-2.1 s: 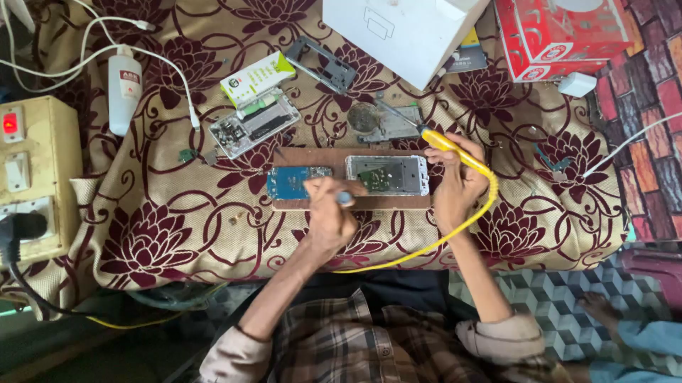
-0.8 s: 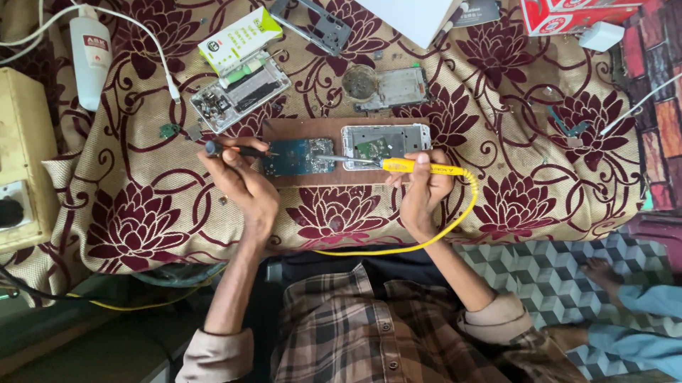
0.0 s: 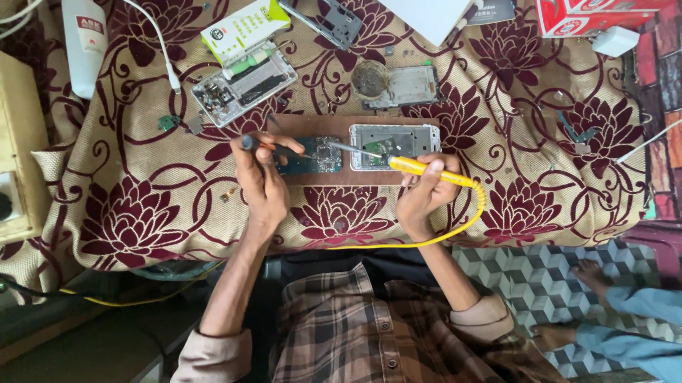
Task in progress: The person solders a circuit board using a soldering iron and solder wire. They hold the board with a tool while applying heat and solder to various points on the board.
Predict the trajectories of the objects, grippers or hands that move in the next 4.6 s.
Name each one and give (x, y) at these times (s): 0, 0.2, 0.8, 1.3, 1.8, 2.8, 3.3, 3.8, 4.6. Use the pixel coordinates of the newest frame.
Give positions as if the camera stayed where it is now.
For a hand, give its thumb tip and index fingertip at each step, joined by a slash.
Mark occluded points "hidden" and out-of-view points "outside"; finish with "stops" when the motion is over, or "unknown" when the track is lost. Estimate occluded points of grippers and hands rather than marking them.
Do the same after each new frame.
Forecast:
yellow soldering iron: (404, 165) (393, 171) (378, 115) (345, 94) (347, 100) (388, 116) (393, 115) stops
left hand: (259, 145)/(271, 142) (265, 148)/(277, 146) (271, 149)/(281, 145) (273, 148)/(282, 141) (262, 146)/(275, 142) stops
right hand: (437, 162)/(422, 163) (423, 170)/(412, 169) (395, 87)/(395, 98) (339, 61)/(362, 79) (334, 71)/(355, 83) (404, 90)/(424, 98) (416, 89)/(404, 110) stops

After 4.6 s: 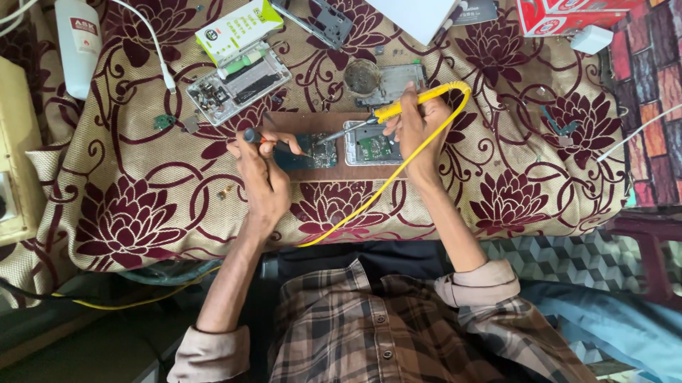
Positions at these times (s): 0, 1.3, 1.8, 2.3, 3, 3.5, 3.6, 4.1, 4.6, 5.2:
yellow soldering iron: (387, 112) (387, 115) (384, 109) (374, 98) (372, 93) (412, 104) (431, 115) (474, 148) (467, 170) (452, 183)
small screwdriver with grey cap: (265, 141) (267, 138) (268, 138) (263, 138) (263, 138) (262, 136) (260, 135) (296, 140) (318, 142) (327, 146)
blue circuit board: (305, 151) (305, 152) (305, 151) (304, 155) (304, 155) (302, 155) (302, 155) (291, 156) stops
left hand: (261, 142)/(272, 140) (262, 138)/(273, 138) (265, 140)/(274, 136) (258, 136)/(272, 136) (261, 144)/(270, 138) (261, 138)/(269, 135) (260, 136)/(267, 135) (306, 140)/(308, 133) (327, 139)/(331, 140) (331, 148)/(340, 144)
right hand: (409, 86)/(395, 109) (411, 92)/(397, 112) (403, 79)/(396, 107) (384, 65)/(382, 90) (379, 68)/(386, 88) (424, 81)/(426, 96) (444, 96)/(441, 109) (500, 147)/(481, 139) (491, 174)/(476, 160) (477, 185)/(466, 179)

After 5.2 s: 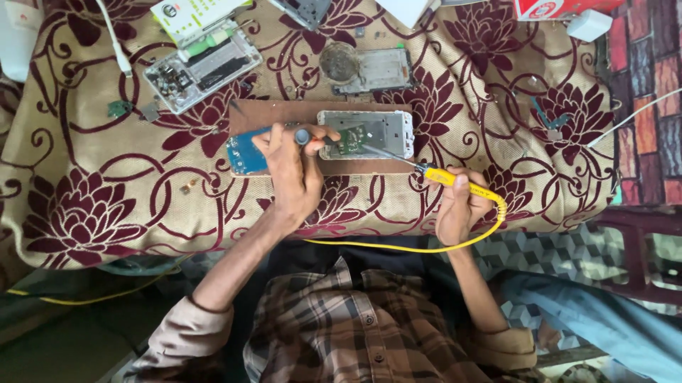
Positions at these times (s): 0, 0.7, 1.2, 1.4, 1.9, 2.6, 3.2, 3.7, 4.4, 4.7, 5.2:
yellow soldering iron: (438, 176) (443, 172) (445, 172) (447, 170) (450, 165) (466, 160) (448, 175) (436, 187) (441, 186) stops
small screwdriver with grey cap: (305, 136) (313, 130) (316, 128) (315, 127) (321, 126) (326, 125) (322, 128) (320, 131) (321, 128) (324, 127) (326, 125)
left hand: (309, 138)/(319, 134) (318, 134)/(326, 131) (324, 130)/(331, 132) (322, 130)/(331, 129) (326, 129)/(332, 128) (324, 129)/(336, 128) (328, 130)/(334, 132) (323, 133)/(332, 133) (327, 129)/(335, 130) stops
right hand: (463, 178)/(452, 171) (467, 175)/(457, 168) (469, 173)/(457, 169) (469, 170)/(458, 166) (475, 164)/(461, 164) (490, 152)/(472, 168) (478, 176)/(461, 175) (461, 193)/(453, 191) (466, 189)/(453, 190) stops

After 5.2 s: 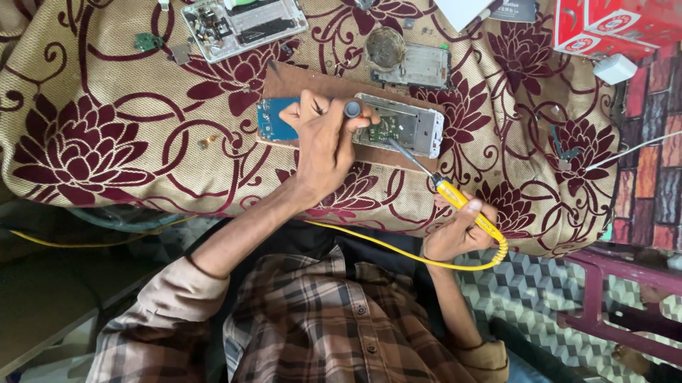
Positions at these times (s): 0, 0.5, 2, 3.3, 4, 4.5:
yellow soldering iron: (449, 193) (449, 190) (449, 192) (473, 172) (450, 97) (440, 83)
small screwdriver with grey cap: (354, 111) (356, 109) (354, 111) (339, 109) (327, 108) (329, 112)
left hand: (353, 114)/(366, 115) (347, 121)/(365, 116) (351, 118)/(366, 118) (343, 116)/(353, 116) (334, 113)/(340, 114) (335, 118)/(342, 117)
right hand: (474, 202)/(461, 201) (474, 199)/(463, 197) (476, 199)/(464, 203) (503, 181)/(479, 181) (469, 98)/(455, 106) (456, 84)/(448, 89)

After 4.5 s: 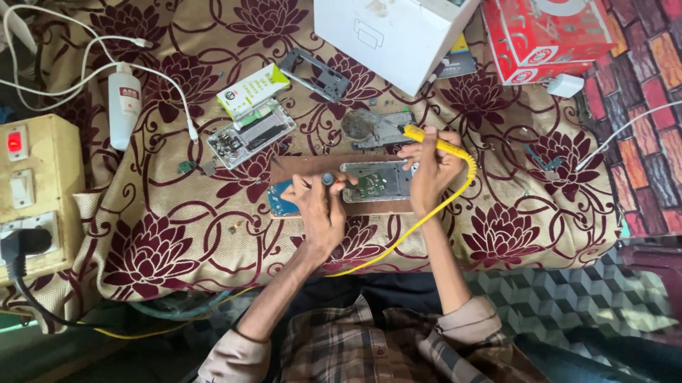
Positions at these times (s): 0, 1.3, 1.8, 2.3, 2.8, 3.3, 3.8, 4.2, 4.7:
yellow soldering iron: (416, 134) (412, 136) (410, 135) (472, 163) (464, 183) (453, 195) (455, 196) (447, 196) (448, 197)
small screwdriver with grey cap: (329, 180) (337, 181) (339, 183) (335, 186) (328, 188) (321, 185) stops
left hand: (335, 184)/(340, 181) (341, 188)/(347, 182) (343, 186)/(349, 184) (339, 195)/(341, 188) (333, 195)/(341, 190) (324, 191)/(334, 184) (325, 196)/(329, 185) (323, 189)/(331, 188) (327, 186)/(332, 186)
right hand: (429, 131)/(424, 136) (425, 127)/(422, 141) (419, 130)/(418, 143) (489, 175)/(486, 161) (497, 188)/(468, 184) (483, 190)/(459, 191) (485, 194)/(460, 192) (477, 193)/(451, 189) (476, 189)/(454, 192)

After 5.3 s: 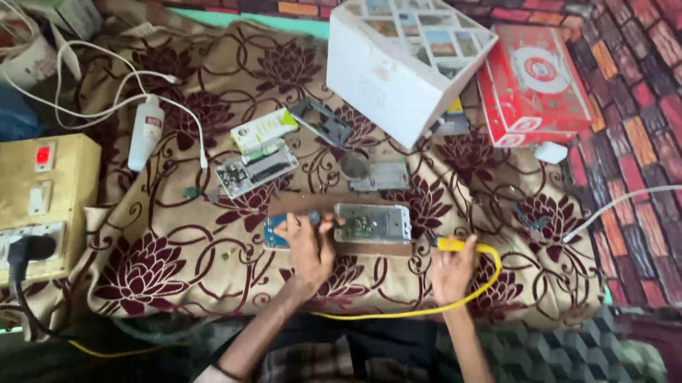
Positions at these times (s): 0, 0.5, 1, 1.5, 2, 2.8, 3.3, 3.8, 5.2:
yellow soldering iron: (450, 245) (449, 241) (442, 241) (433, 261) (433, 260) (436, 260) (436, 257) (440, 244) (431, 233)
small screwdriver with grey cap: (317, 218) (321, 217) (316, 219) (319, 223) (320, 223) (328, 221) (328, 220) (299, 226) (249, 192)
left hand: (323, 227)/(330, 221) (327, 224)/(330, 221) (323, 221)/(325, 221) (325, 227)/(330, 224) (325, 226)/(329, 224) (333, 223)/(338, 222) (332, 223)/(336, 224) (312, 225)/(313, 221) (246, 191)/(261, 186)
right hand: (476, 237)/(457, 238) (477, 233)/(458, 233) (470, 249)/(447, 238) (463, 260)/(441, 259) (461, 260)/(441, 255) (464, 260)/(445, 259) (465, 257)/(445, 254) (466, 258)/(451, 242) (456, 243)/(443, 223)

